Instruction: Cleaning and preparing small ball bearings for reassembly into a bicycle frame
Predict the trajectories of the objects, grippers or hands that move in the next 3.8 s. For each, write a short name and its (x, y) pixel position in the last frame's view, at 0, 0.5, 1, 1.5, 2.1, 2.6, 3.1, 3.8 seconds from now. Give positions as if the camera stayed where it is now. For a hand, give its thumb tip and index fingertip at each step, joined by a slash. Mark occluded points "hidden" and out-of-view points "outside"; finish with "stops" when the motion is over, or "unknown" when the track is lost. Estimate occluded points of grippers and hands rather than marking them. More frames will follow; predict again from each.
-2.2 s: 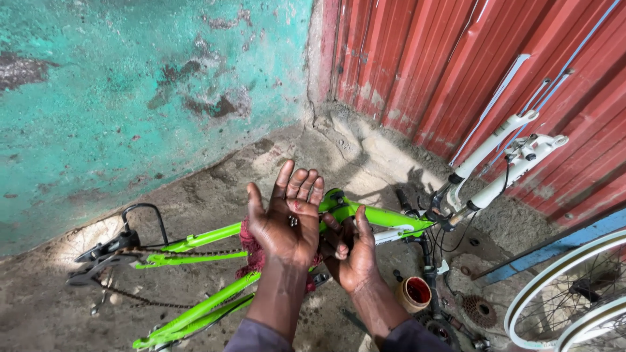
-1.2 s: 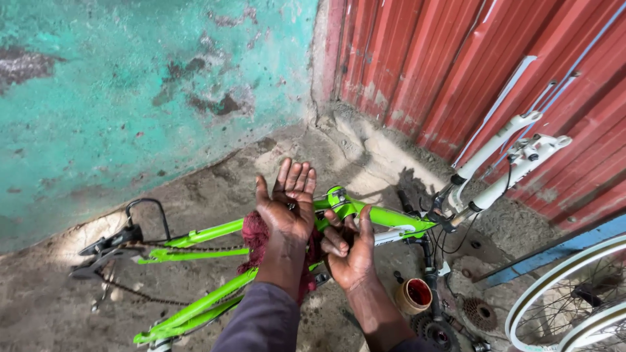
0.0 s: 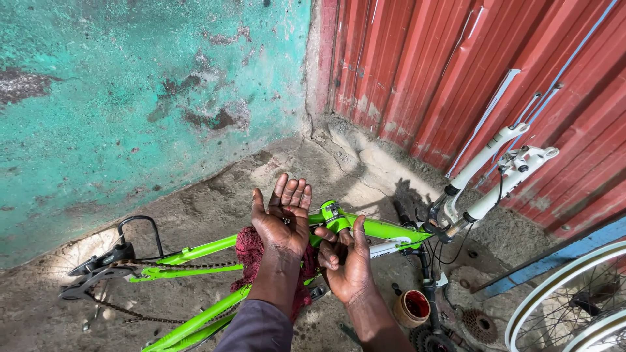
right hand: (366, 219)/(353, 246) (366, 220)/(343, 235) (367, 221)/(341, 235) (365, 220)/(336, 229) (365, 220)/(330, 224) (364, 218)/(327, 223) (365, 219)/(332, 227) (364, 219)/(329, 220)

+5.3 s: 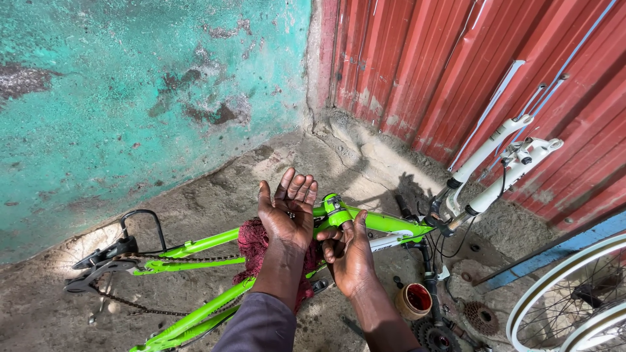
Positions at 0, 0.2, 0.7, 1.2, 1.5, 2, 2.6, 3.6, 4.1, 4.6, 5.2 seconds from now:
small steel ball bearings: (291, 215) (291, 215) (292, 216) (292, 216) (292, 215) (293, 215) (292, 215) (293, 213) (292, 217) (314, 225) (327, 231)
left hand: (261, 183)/(290, 171) (261, 183)/(291, 171) (261, 183)/(291, 173) (261, 184)/(291, 173) (262, 183)/(291, 173) (262, 183)/(292, 172) (262, 184)/(291, 172) (263, 182)/(292, 171) (252, 188)/(292, 169) (261, 192)/(324, 164) (275, 195)/(341, 169)
right hand: (370, 211)/(332, 216) (370, 211)/(331, 215) (370, 211)/(332, 216) (372, 211)/(334, 217) (373, 212)/(335, 216) (372, 213)/(332, 215) (371, 213)/(330, 213) (378, 213)/(344, 225) (391, 238)/(346, 233) (348, 243)/(348, 208) (339, 258)/(329, 226)

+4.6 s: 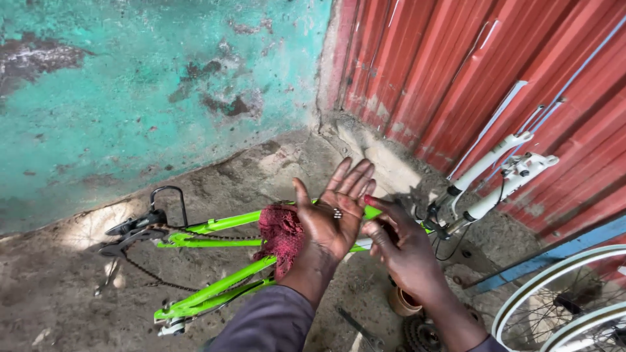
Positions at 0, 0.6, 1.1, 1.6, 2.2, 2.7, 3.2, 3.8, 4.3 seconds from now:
small steel ball bearings: (336, 213) (349, 219) (351, 225) (353, 227) (353, 228) (341, 216) (303, 197) stops
left hand: (290, 179)/(350, 159) (303, 183)/(365, 164) (305, 186)/(367, 170) (310, 186)/(369, 173) (314, 187)/(367, 177) (300, 179)/(352, 168) (264, 171)/(304, 151) stops
right hand: (369, 230)/(370, 200) (359, 244)/(352, 215) (367, 231)/(362, 216) (367, 231)/(368, 219) (371, 234)/(370, 222) (376, 229)/(374, 219) (373, 230)/(367, 226) (373, 224)/(363, 226) (367, 226)/(358, 219)

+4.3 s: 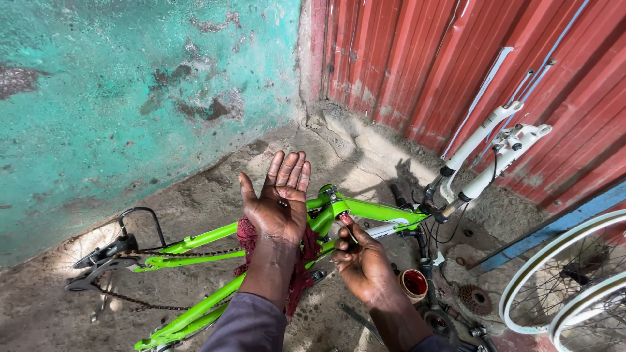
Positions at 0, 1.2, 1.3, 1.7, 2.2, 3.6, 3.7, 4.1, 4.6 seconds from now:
small steel ball bearings: (283, 203) (289, 197) (289, 198) (287, 201) (324, 217) (294, 206) stops
left hand: (238, 176)/(280, 153) (247, 168)/(289, 149) (246, 168)/(288, 149) (243, 172)/(286, 152) (289, 183)/(333, 170) (254, 177)/(291, 160) stops
right hand: (356, 226)/(345, 219) (369, 205)/(350, 213) (367, 205)/(356, 224) (369, 219)/(346, 215) (366, 219)/(345, 207) (356, 253)/(355, 212) (357, 251)/(354, 211) (350, 242)/(349, 214) (351, 240)/(349, 224)

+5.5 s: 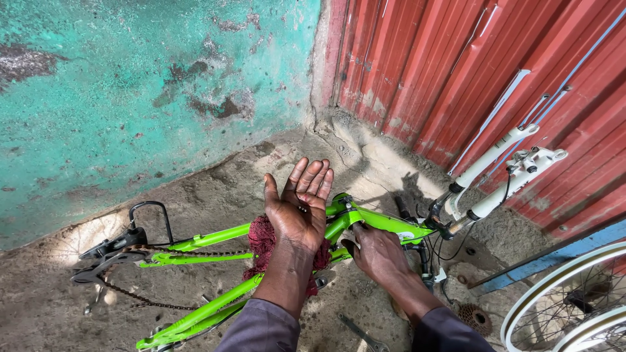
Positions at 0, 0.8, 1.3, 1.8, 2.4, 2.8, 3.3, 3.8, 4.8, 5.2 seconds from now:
right hand: (354, 247)/(359, 243) (349, 241)/(352, 238) (350, 242)/(349, 236) (352, 244)/(350, 236) (347, 241)/(344, 234) (336, 234)/(344, 219) (340, 243)/(342, 219) (349, 245)/(352, 238) (344, 239)/(352, 236) (348, 240)/(349, 226)

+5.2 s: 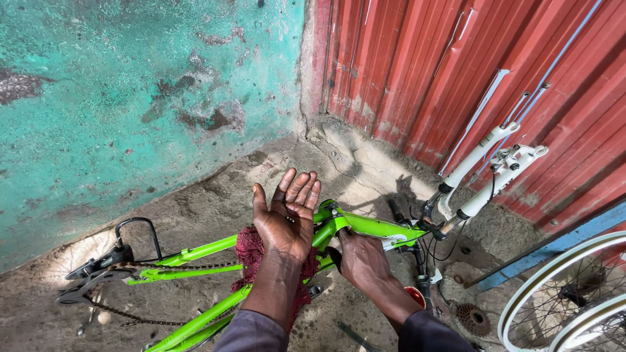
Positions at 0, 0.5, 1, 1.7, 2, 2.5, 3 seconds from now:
green bicycle frame with white fork: (336, 221) (336, 221) (336, 221) (336, 221) (336, 221) (333, 230) (314, 231)
left hand: (253, 186)/(291, 172) (253, 186)/(291, 172) (253, 186)/(292, 172) (255, 192)/(291, 180) (253, 192)/(278, 187) (262, 198)/(282, 202) (248, 191)/(265, 192)
right hand: (340, 249)/(341, 235) (329, 254)/(331, 234) (322, 246)/(323, 228) (338, 260)/(341, 233) (334, 246)/(367, 209) (327, 244)/(363, 201) (320, 242)/(345, 200)

